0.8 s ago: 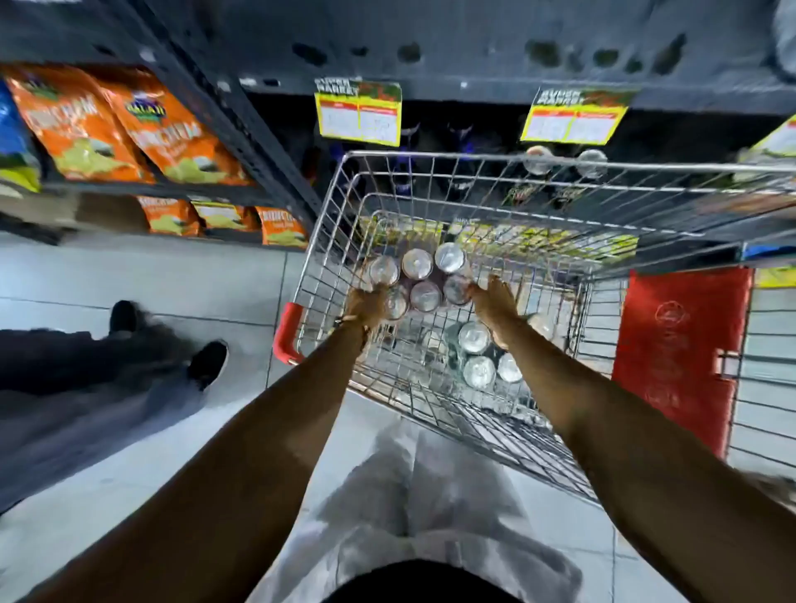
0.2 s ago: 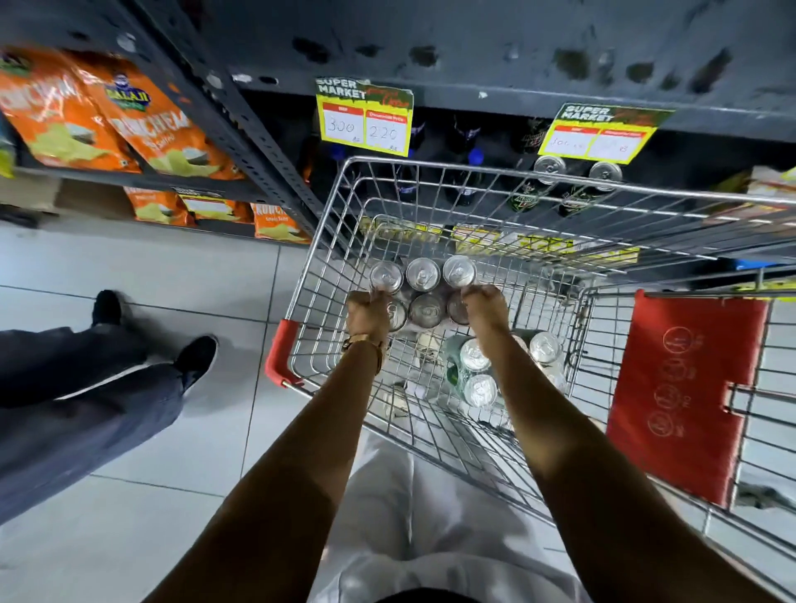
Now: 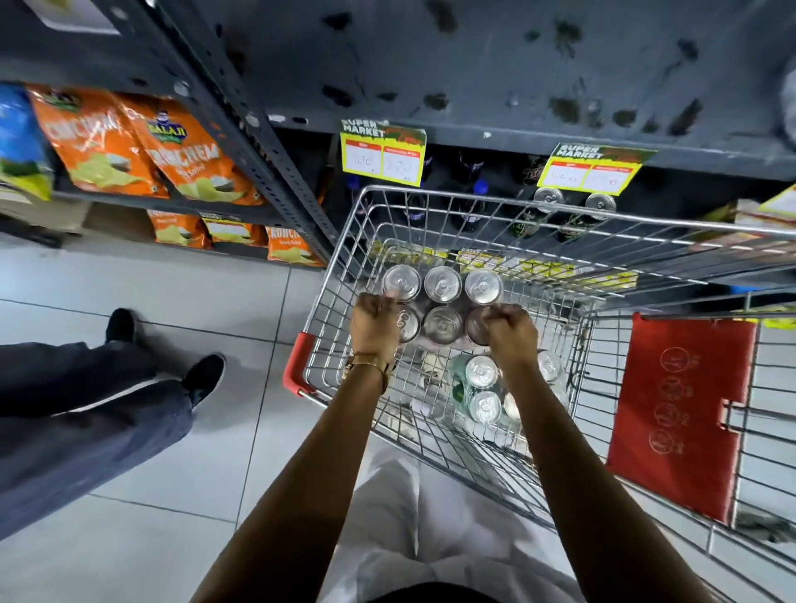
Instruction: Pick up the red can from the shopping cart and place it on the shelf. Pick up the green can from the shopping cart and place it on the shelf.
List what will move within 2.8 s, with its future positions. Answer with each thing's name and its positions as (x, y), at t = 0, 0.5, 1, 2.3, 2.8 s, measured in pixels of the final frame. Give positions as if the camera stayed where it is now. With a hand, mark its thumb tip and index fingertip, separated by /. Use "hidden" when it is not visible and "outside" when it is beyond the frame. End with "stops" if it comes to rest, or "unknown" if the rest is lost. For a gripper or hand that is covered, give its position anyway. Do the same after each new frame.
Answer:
six-pack of red cola cans: (442, 306) (472, 178) outside (390, 68) hidden
left hand: (390, 294)/(395, 306) (349, 160)/(364, 166) outside (459, 326)/(430, 319) (482, 368)/(472, 381)
right hand: (489, 314)/(486, 310) (542, 144)/(537, 164) outside (520, 326)/(553, 318) (551, 376)/(548, 389)

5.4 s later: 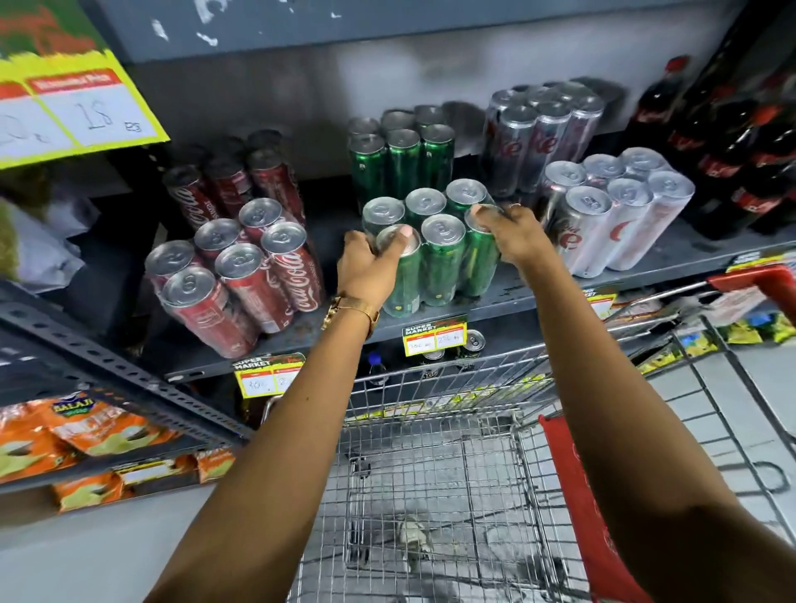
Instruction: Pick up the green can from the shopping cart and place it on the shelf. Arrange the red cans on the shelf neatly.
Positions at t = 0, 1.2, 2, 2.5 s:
left hand: (405, 227)/(380, 248) (198, 288)/(179, 288) (170, 275)/(190, 287) (162, 274)/(185, 280)
right hand: (472, 207)/(475, 221) (263, 232)/(292, 240) (274, 252)/(298, 271) (274, 255)/(294, 273)

